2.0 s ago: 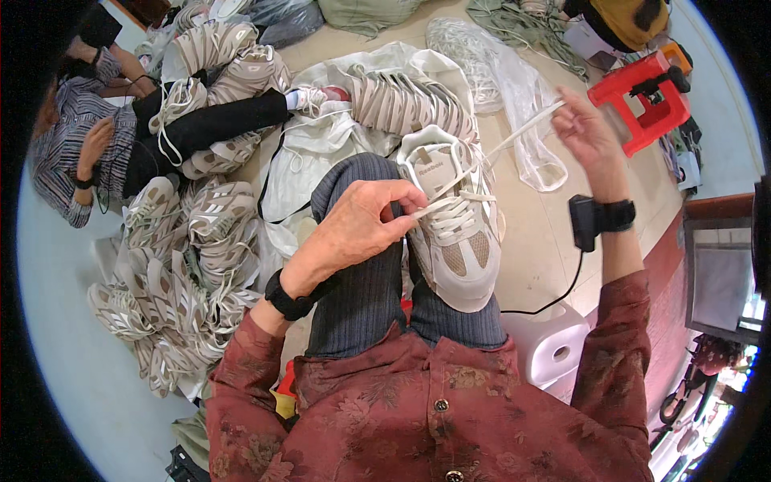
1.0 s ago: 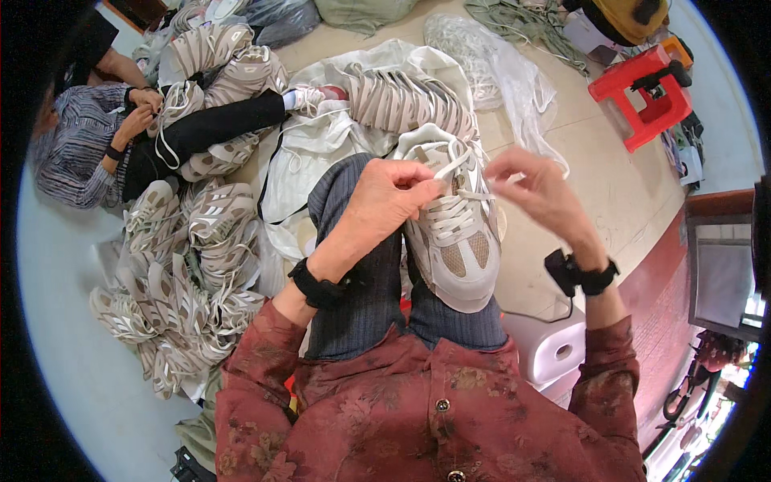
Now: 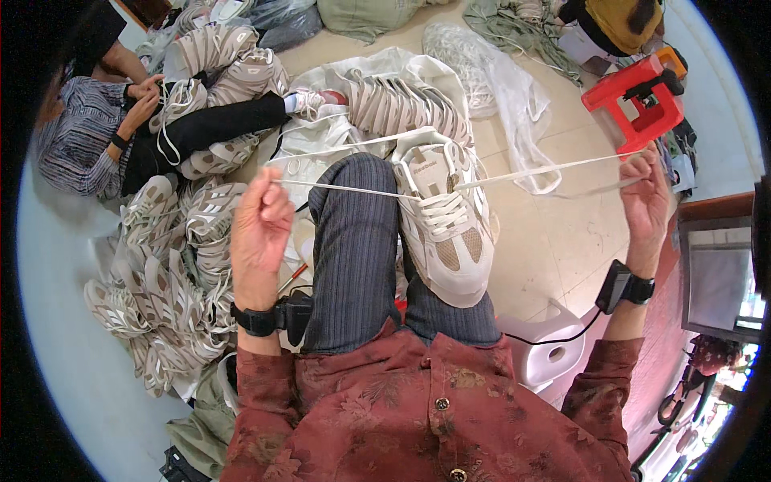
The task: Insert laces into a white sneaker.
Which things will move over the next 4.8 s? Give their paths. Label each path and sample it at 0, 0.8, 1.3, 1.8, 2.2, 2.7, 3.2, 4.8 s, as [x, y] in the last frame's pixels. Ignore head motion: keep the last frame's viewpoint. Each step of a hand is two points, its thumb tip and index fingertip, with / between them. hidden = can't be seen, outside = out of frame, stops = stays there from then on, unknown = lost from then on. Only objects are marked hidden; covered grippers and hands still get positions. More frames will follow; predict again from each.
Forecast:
flat white shoelace: [441, 201] [440, 206] [441, 204] [441, 205] [441, 203] [441, 202] [439, 202] [397, 203]
left hand: [260, 174]/[273, 174] [145, 234]/[152, 223] [127, 256]/[131, 247] [92, 235]/[96, 217] [105, 262]/[105, 246] [135, 272]/[137, 258] [168, 271]/[172, 259] [247, 251]/[255, 245]
right hand: [659, 157]/[649, 142] [710, 201]/[710, 184] [596, 169]/[586, 163] [476, 184]/[469, 181] [466, 184]/[464, 182] [468, 179]/[460, 176] [453, 186]/[455, 185] [439, 203]/[423, 192]

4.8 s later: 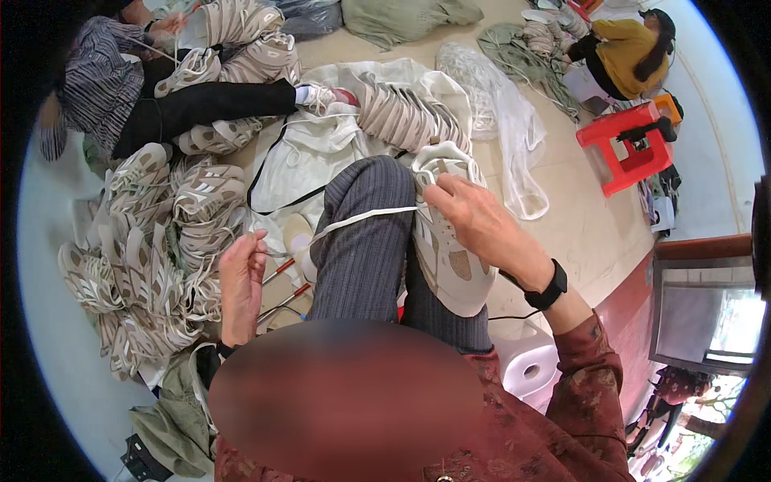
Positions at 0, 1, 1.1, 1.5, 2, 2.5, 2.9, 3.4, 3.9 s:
flat white shoelace: [412, 208] [455, 209] [457, 208] [456, 208] [454, 209] [455, 211] [446, 210] [453, 210] [456, 210]
left hand: [246, 236]/[254, 231] [381, 211]/[389, 226] [370, 211]/[378, 226] [356, 210]/[368, 226] [352, 211]/[364, 226] [354, 208]/[362, 226] [354, 208]/[360, 225] [353, 210]/[360, 227] [281, 218]/[289, 230]
right hand: [453, 214]/[442, 201] [482, 233]/[478, 214] [500, 209]/[497, 191] [495, 210]/[487, 190] [490, 208]/[483, 201] [482, 219]/[469, 208] [467, 224]/[457, 208] [480, 222]/[470, 216] [477, 207]/[472, 208]

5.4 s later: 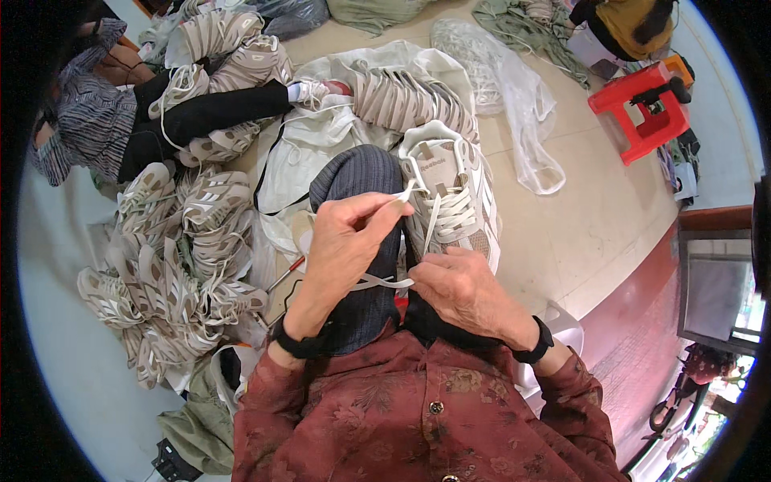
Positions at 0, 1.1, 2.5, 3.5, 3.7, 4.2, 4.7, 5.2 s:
flat white shoelace: [443, 202] [438, 208] [442, 200] [436, 199] [436, 198] [442, 198] [464, 193] [471, 185]
left hand: [394, 209]/[401, 212] [397, 232]/[399, 223] [401, 189]/[406, 203] [405, 192]/[409, 204] [406, 192]/[409, 204] [402, 183]/[410, 195] [456, 166]/[463, 191] [460, 175]/[468, 197]
right hand: [421, 288]/[432, 286] [462, 211]/[450, 202] [472, 200]/[467, 191] [467, 185]/[456, 180] [464, 198]/[455, 193] [483, 197]/[479, 184] [492, 186]/[485, 171] [488, 172]/[480, 153]

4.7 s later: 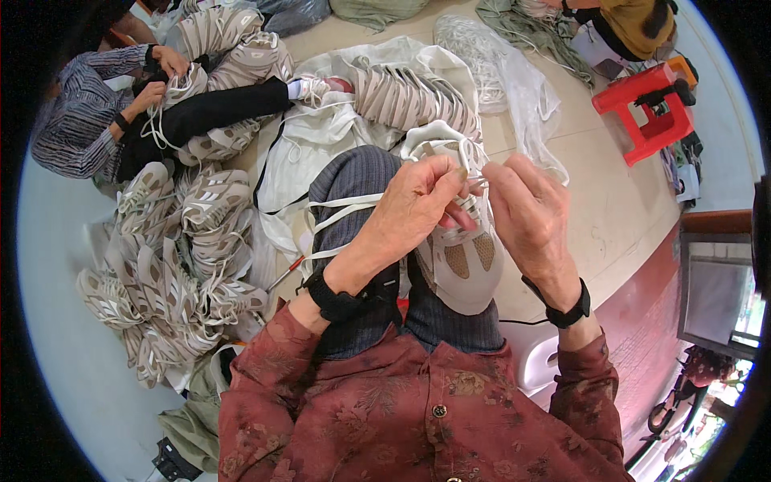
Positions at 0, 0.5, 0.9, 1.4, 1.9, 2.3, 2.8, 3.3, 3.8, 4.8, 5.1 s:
flat white shoelace: [467, 198] [475, 190] [455, 194] [451, 201] [446, 202] [447, 203] [443, 203] [444, 204] stops
left hand: [460, 170]/[467, 195] [464, 179]/[472, 201] [435, 166]/[446, 189] [436, 181]/[444, 199] [407, 207]/[414, 214] [400, 207]/[403, 227] [328, 214]/[340, 230] [266, 264]/[282, 278] [343, 223]/[356, 226] [414, 193]/[407, 198] [412, 190]/[404, 200]
right hand: [497, 191]/[489, 176] [492, 176]/[484, 156] [469, 194]/[463, 184] [468, 194]/[462, 195] [476, 201]/[472, 202] [472, 196]/[472, 200] [466, 192]/[468, 189] [471, 187]/[469, 175] [435, 268]/[446, 265] [442, 272]/[453, 269] [442, 272]/[452, 269]

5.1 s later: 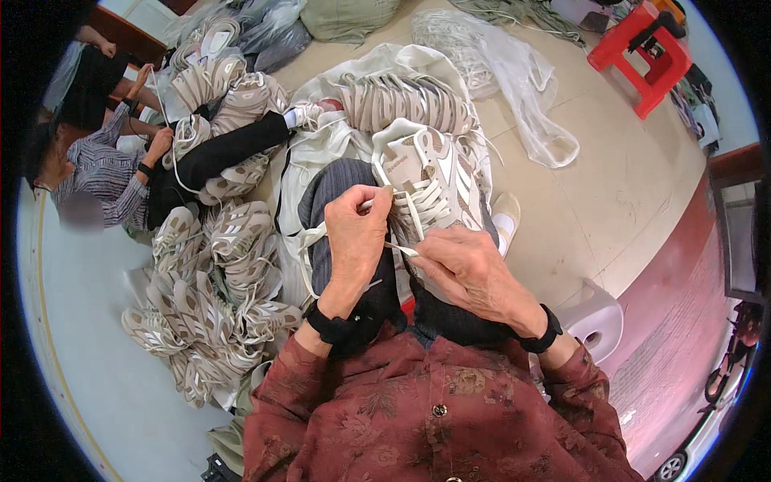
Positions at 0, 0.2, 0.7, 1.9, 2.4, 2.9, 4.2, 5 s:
flat white shoelace: [416, 204] [416, 202] [416, 201] [415, 201] [413, 200] [412, 204] [420, 188] [416, 191]
left hand: [386, 191]/[384, 202] [383, 190]/[383, 202] [387, 193]/[383, 200] [396, 191]/[393, 201] [392, 194]/[391, 196] [391, 193]/[397, 196] [369, 201]/[381, 200] [414, 258]/[423, 254]
right hand: [418, 264]/[430, 260] [417, 263]/[431, 261] [416, 262]/[430, 260] [418, 258]/[430, 255] [436, 252]/[430, 238] [432, 189]/[422, 177] [518, 145]/[510, 136] [447, 173]/[441, 166]

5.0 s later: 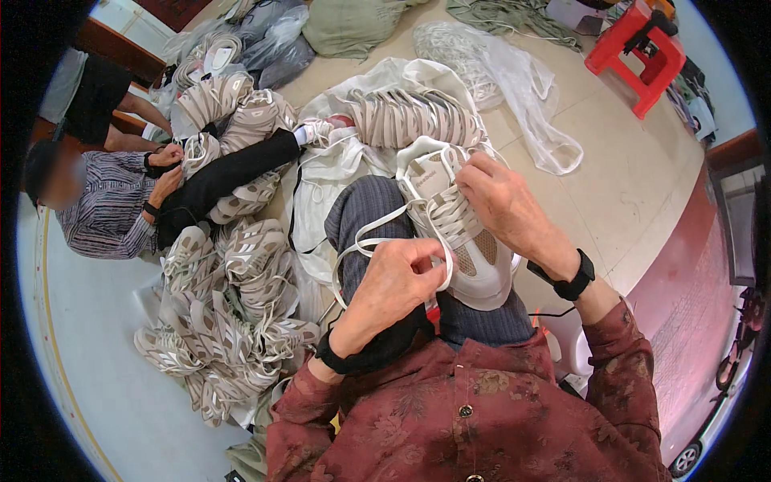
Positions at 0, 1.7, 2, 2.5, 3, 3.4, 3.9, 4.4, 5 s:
left hand: [444, 271]/[451, 267] [241, 246]/[234, 233] [355, 214]/[351, 189] [397, 199]/[395, 198] [390, 205]/[390, 201] [395, 205]/[392, 202] [384, 194]/[385, 189] [409, 225]/[426, 207] [428, 210]/[434, 214]
right hand: [471, 189]/[467, 182] [633, 181]/[632, 179] [552, 178]/[550, 174] [481, 195]/[474, 181] [482, 201]/[480, 192] [488, 183]/[490, 178] [469, 187]/[485, 196] [472, 198]/[474, 198] [478, 208]/[479, 205]

